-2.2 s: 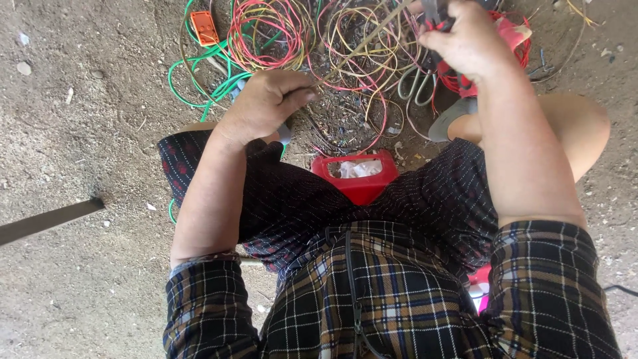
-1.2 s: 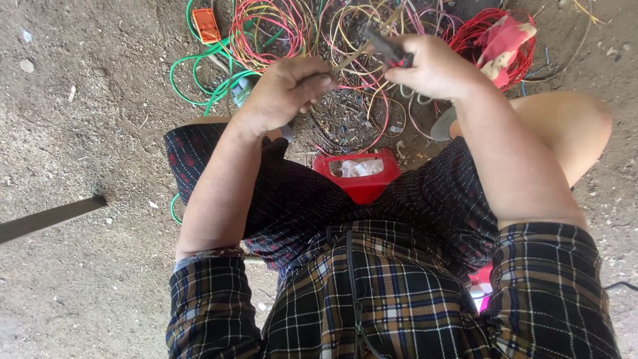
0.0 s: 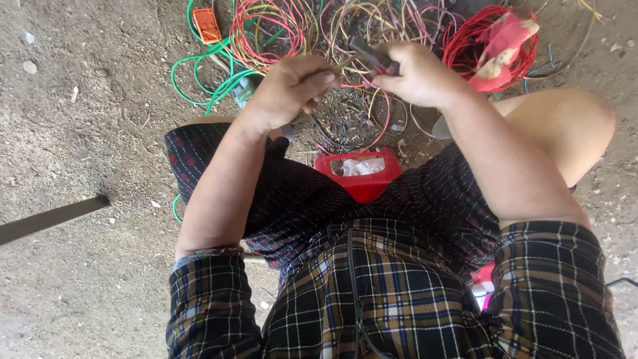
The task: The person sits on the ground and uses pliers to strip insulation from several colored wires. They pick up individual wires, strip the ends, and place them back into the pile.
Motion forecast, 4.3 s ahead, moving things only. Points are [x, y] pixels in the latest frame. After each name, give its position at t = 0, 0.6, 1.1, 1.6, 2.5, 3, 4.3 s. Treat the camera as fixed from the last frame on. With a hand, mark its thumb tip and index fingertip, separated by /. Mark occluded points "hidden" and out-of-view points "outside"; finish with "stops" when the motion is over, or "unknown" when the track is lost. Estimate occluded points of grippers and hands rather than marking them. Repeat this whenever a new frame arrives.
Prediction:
red and black pliers: [384, 64] [422, 32] [379, 67] [392, 65] [412, 45] [427, 32] [362, 73]
yellow wire: [344, 64] [349, 54] [343, 64] [347, 72] [339, 74] [365, 73] [327, 57]
left hand: [329, 80]/[338, 88] [312, 96]/[317, 105] [329, 69]/[336, 80] [327, 87]/[329, 92] [310, 90]/[308, 96] [322, 106]/[319, 98] [317, 66]/[315, 79]
right hand: [377, 86]/[371, 66] [406, 52]/[393, 26] [374, 78]/[369, 63] [384, 84]/[379, 68] [404, 69]/[400, 58] [409, 43]/[402, 19] [365, 88]/[356, 60]

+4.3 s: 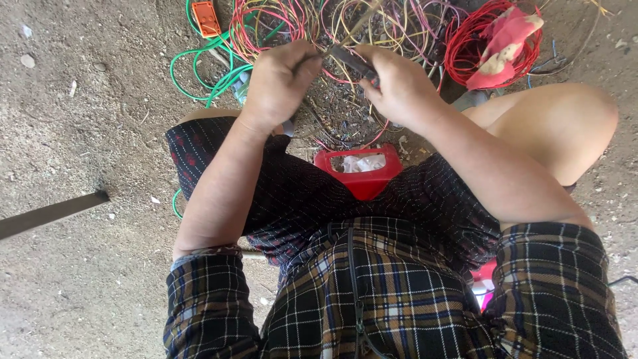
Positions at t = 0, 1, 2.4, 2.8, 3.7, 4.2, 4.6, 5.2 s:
red and black pliers: [363, 69] [379, 62] [376, 59] [380, 56] [374, 53] [368, 70] [372, 63] [375, 57]
yellow wire: [327, 53] [329, 41] [333, 62] [337, 53] [334, 39] [330, 60] [333, 39] [330, 48]
left hand: [317, 62]/[315, 75] [307, 58]/[319, 49] [310, 77]/[322, 74] [318, 59]/[322, 70] [315, 52]/[323, 61] [324, 66]/[323, 75] [326, 57]/[331, 59] [307, 61]/[315, 66]
right hand: [365, 85]/[357, 55] [367, 80]/[360, 73] [362, 59]/[362, 28] [380, 75]/[380, 37] [362, 60]/[360, 36] [367, 93]/[357, 50] [362, 88]/[353, 60] [366, 76]/[367, 34]

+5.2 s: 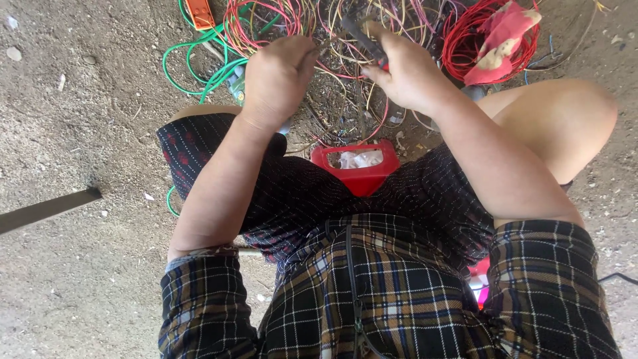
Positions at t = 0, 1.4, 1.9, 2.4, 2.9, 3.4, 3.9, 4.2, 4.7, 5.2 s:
red and black pliers: [375, 52] [376, 56] [376, 41] [378, 51] [373, 51] [360, 49] [396, 32] [379, 43] [370, 50] [388, 43]
yellow wire: [329, 42] [345, 42] [344, 46] [346, 44] [342, 44] [336, 46] [354, 36] [347, 44] [342, 54] [356, 42]
left hand: [305, 56]/[313, 60] [339, 53]/[348, 56] [337, 64]/[344, 64] [338, 61]/[350, 59] [332, 59]/[343, 60] [332, 53]/[341, 58] [338, 63]/[347, 66] [339, 59]/[351, 69] [337, 66]/[334, 76] [341, 60]/[349, 68]
right hand: [365, 71]/[366, 27] [365, 75]/[358, 38] [378, 57]/[385, 10] [366, 70]/[359, 42] [364, 71]/[366, 36] [366, 63]/[368, 16] [378, 49]/[378, 27] [370, 62]/[365, 21] [384, 72]/[385, 14] [377, 62]/[376, 29]

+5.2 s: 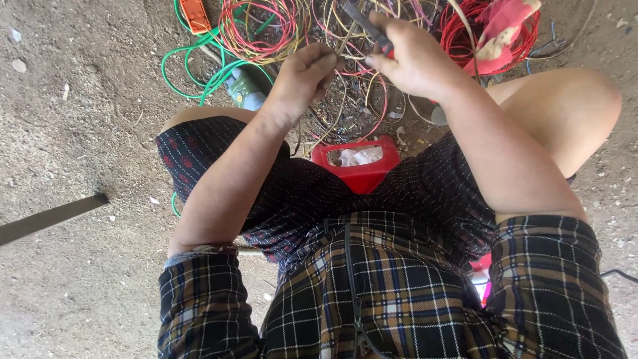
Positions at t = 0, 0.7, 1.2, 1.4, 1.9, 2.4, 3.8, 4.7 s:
red and black pliers: [379, 38] [368, 43] [378, 25] [369, 24] [372, 45] [374, 46] [387, 33] [378, 28]
yellow wire: [346, 39] [341, 43] [344, 35] [342, 40] [333, 29] [338, 43] [344, 24] [369, 52]
left hand: [332, 58]/[340, 65] [335, 62]/[341, 61] [327, 59]/[340, 64] [330, 62]/[340, 68] [326, 45]/[331, 53] [332, 56]/[333, 61] [330, 50]/[335, 61] [358, 65]/[363, 59]
right hand: [369, 58]/[367, 24] [365, 63]/[361, 35] [368, 47]/[371, 23] [374, 43]/[373, 5] [356, 68]/[356, 66] [374, 70]/[367, 35] [367, 47]/[372, 35] [390, 62]/[380, 40]

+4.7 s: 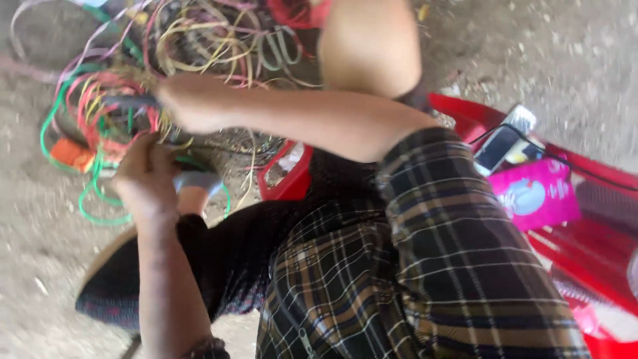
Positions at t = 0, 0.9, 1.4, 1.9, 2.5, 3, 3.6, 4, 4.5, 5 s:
red and black pliers: [145, 102] [112, 108] [119, 81] [127, 48] [115, 78] [123, 81] [118, 74] [122, 112] [132, 111] [135, 98]
yellow wire: [158, 125] [99, 128] [91, 100] [81, 65] [70, 107] [58, 121] [50, 132] [44, 129] [81, 138] [98, 145]
left hand: [155, 144]/[158, 134] [115, 140]/[131, 138] [128, 107]/[117, 97] [58, 92]/[84, 87] [75, 142]/[48, 134] [74, 138]/[68, 144] [60, 152]/[58, 160] [56, 149]/[51, 153] [88, 160]/[66, 137] [90, 150]/[85, 147]
right hand: [183, 116]/[162, 104] [130, 103]/[120, 86] [177, 102]/[147, 86] [139, 73]/[108, 30] [125, 104]/[92, 68] [124, 114]/[135, 99] [106, 101]/[111, 88] [123, 138]/[118, 132] [131, 140]/[137, 126] [137, 125]/[132, 105]

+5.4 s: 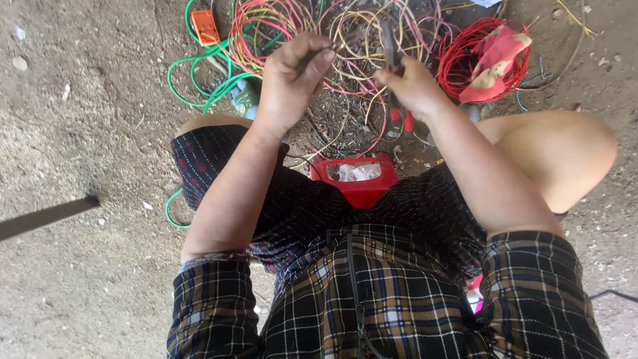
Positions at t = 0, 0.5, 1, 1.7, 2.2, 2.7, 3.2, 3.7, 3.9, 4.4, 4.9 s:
red and black pliers: [394, 64] [364, 78] [376, 60] [396, 57] [398, 68] [389, 61] [397, 56] [457, 37] [414, 52] stops
yellow wire: [341, 46] [333, 55] [347, 56] [355, 55] [367, 59] [359, 40] [362, 39] [353, 32] [355, 28] [368, 33] [368, 37]
left hand: [331, 54]/[332, 59] [324, 47]/[326, 44] [341, 62]/[339, 57] [343, 50]/[337, 60] [348, 70]/[350, 86] [347, 52]/[345, 62] [345, 58]/[349, 67] [329, 56]/[330, 66] [334, 50]/[333, 59] [340, 55]/[340, 61] [342, 54]/[338, 61]
right hand: [374, 74]/[377, 69] [348, 96]/[348, 84] [365, 74]/[370, 44] [373, 68]/[377, 66] [386, 87]/[383, 88] [370, 78]/[373, 75] [377, 67]/[374, 59] [446, 24]/[443, 13] [399, 65]/[392, 39] [397, 66]/[397, 60] [398, 66]/[399, 49]

